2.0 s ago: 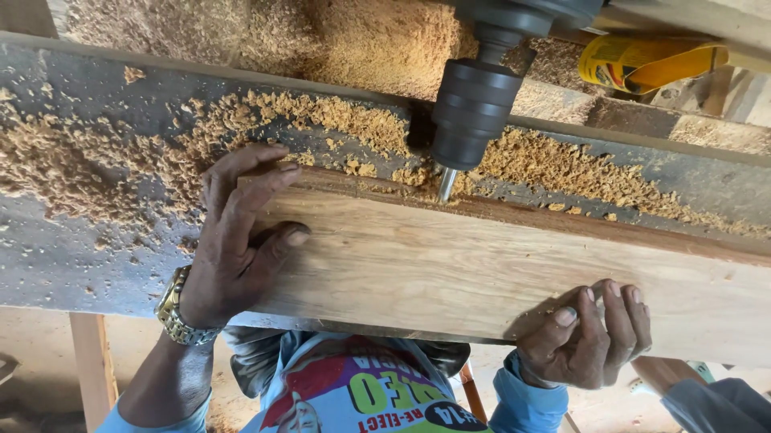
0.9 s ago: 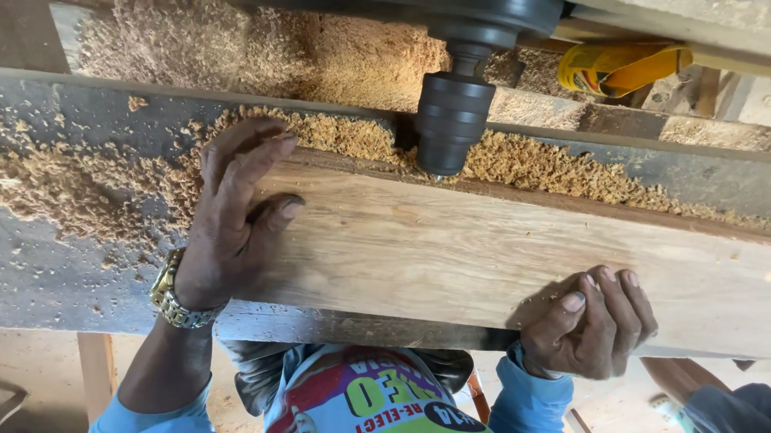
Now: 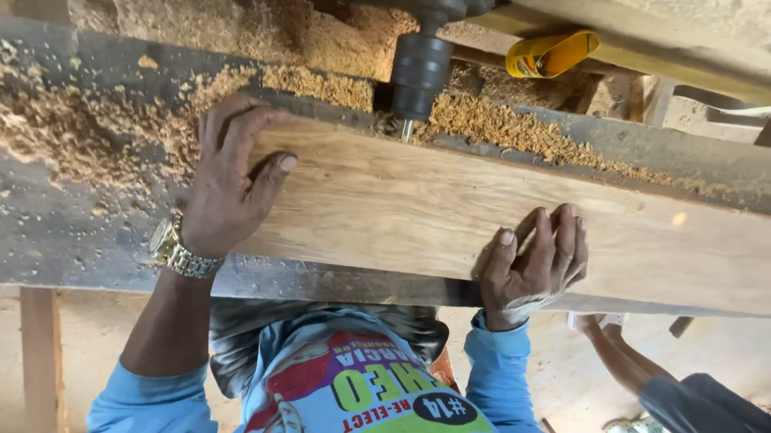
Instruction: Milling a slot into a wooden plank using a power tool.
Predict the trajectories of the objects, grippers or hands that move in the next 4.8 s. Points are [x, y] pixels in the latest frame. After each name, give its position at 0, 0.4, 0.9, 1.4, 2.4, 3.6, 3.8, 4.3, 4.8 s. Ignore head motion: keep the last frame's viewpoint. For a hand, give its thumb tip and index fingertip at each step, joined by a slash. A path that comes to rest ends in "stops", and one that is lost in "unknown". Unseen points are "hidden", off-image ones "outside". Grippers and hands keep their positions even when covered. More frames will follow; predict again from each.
light wooden plank: [476, 219] [452, 261] [440, 262] [443, 256] [446, 246] stops
left hand: [295, 160]/[278, 116] [280, 243]/[262, 205] [268, 259]/[249, 225] [268, 255]/[249, 221] [261, 236]/[246, 207] [256, 256]/[204, 196] [263, 240]/[232, 201] [260, 236]/[234, 204] [261, 230]/[237, 202]
right hand: [511, 233]/[542, 212] [459, 290]/[504, 250] [454, 293]/[451, 273] [455, 294]/[444, 273] [452, 289]/[441, 270] stops

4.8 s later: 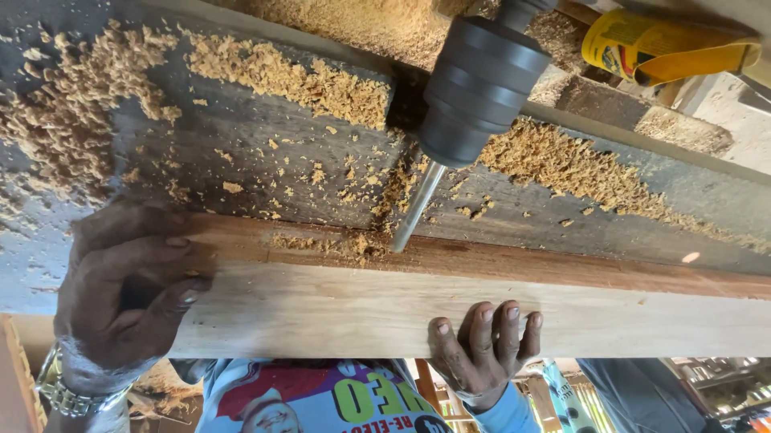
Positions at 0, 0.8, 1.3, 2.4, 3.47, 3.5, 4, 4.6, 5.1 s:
light wooden plank: [458, 301] [456, 301] [459, 303] [454, 321] [466, 314] [467, 315] [467, 314] [469, 312] [476, 310]
left hand: [210, 279]/[170, 243] [205, 274]/[171, 243] [203, 269]/[169, 245] [117, 401]/[127, 305] [97, 364]/[155, 300] [96, 364]/[154, 299] [90, 365]/[152, 298] [80, 357]/[146, 295] [81, 352]/[149, 289]
right hand: [447, 322]/[440, 314] [443, 319]/[440, 313] [441, 321]/[442, 313] [444, 311]/[443, 313] [449, 303]/[450, 302] [450, 303]/[450, 303] [453, 302]/[452, 304] [454, 300]/[457, 304] [461, 297]/[462, 300]

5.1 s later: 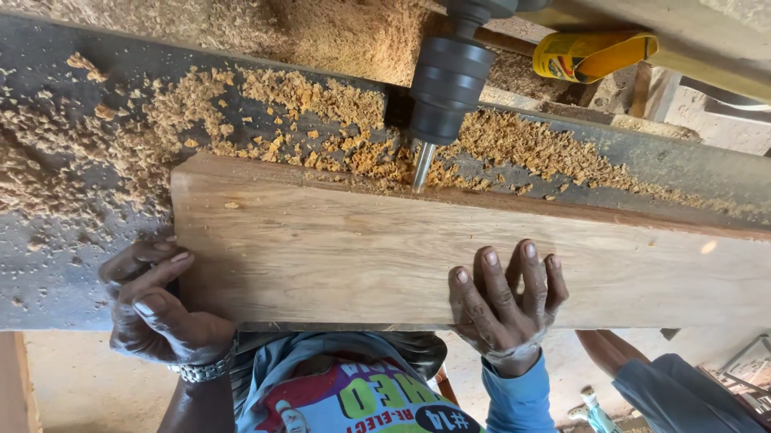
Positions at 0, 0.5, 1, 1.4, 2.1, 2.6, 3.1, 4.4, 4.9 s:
light wooden plank: [467, 261] [471, 257] [476, 255] [477, 254] [484, 246] [499, 246] [505, 248] [484, 278] [454, 289]
left hand: [142, 296]/[191, 264] [143, 288]/[189, 260] [144, 281]/[189, 252] [146, 276]/[193, 250] [149, 257]/[192, 234] [174, 227]/[181, 214] [137, 235]/[149, 219] [267, 231]/[246, 180] [243, 287]/[231, 251]
right hand: [459, 272]/[458, 264] [462, 271]/[460, 264] [466, 270]/[463, 262] [465, 267]/[465, 261] [472, 262]/[471, 254] [476, 253]/[477, 247] [479, 253]/[483, 251] [473, 275]/[477, 261] [460, 313]/[467, 298]

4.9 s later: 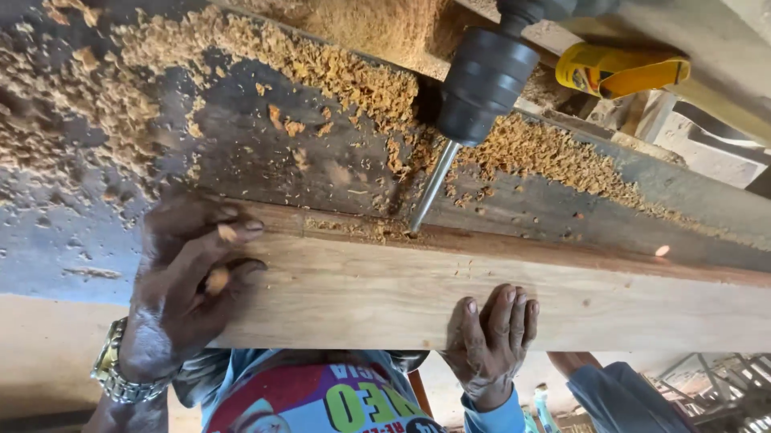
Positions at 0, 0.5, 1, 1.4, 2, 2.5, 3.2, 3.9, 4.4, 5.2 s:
light wooden plank: [464, 292] [455, 287] [454, 287] [451, 287] [449, 285] [451, 285] [453, 285] [460, 284] [463, 283] [479, 246]
left hand: [256, 271]/[251, 234] [257, 265]/[248, 231] [258, 263]/[248, 228] [255, 262]/[243, 222] [250, 255]/[238, 214] [249, 252]/[236, 217] [247, 248]/[233, 212] [260, 239]/[246, 202] [255, 238]/[249, 198] [278, 174]/[270, 127]
right hand: [459, 312]/[471, 300] [464, 311]/[464, 303] [462, 310]/[462, 300] [461, 313]/[461, 299] [461, 306]/[460, 297] [463, 304]/[462, 296] [463, 299]/[464, 292] [465, 296]/[466, 288] [467, 297]/[471, 287] [493, 264]/[493, 254]

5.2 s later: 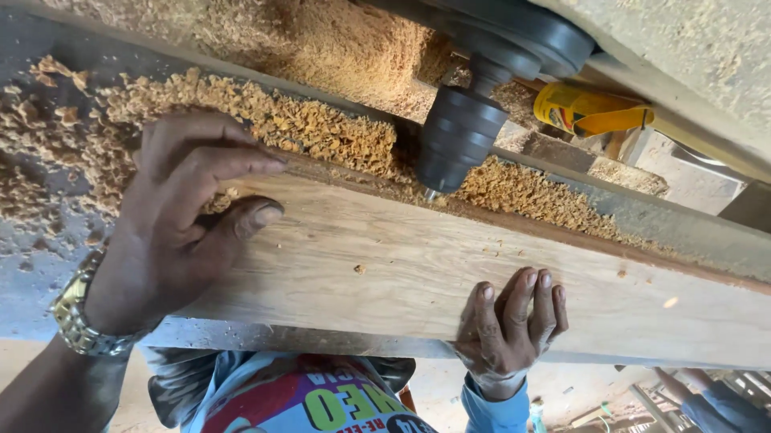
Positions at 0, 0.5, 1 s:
light wooden plank: [472, 277] [479, 283] [461, 329]
left hand: [279, 213]/[272, 170] [290, 204]/[280, 156] [259, 287]/[249, 251]
right hand: [484, 288]/[485, 280] [489, 280]/[492, 274] [463, 328]/[466, 325]

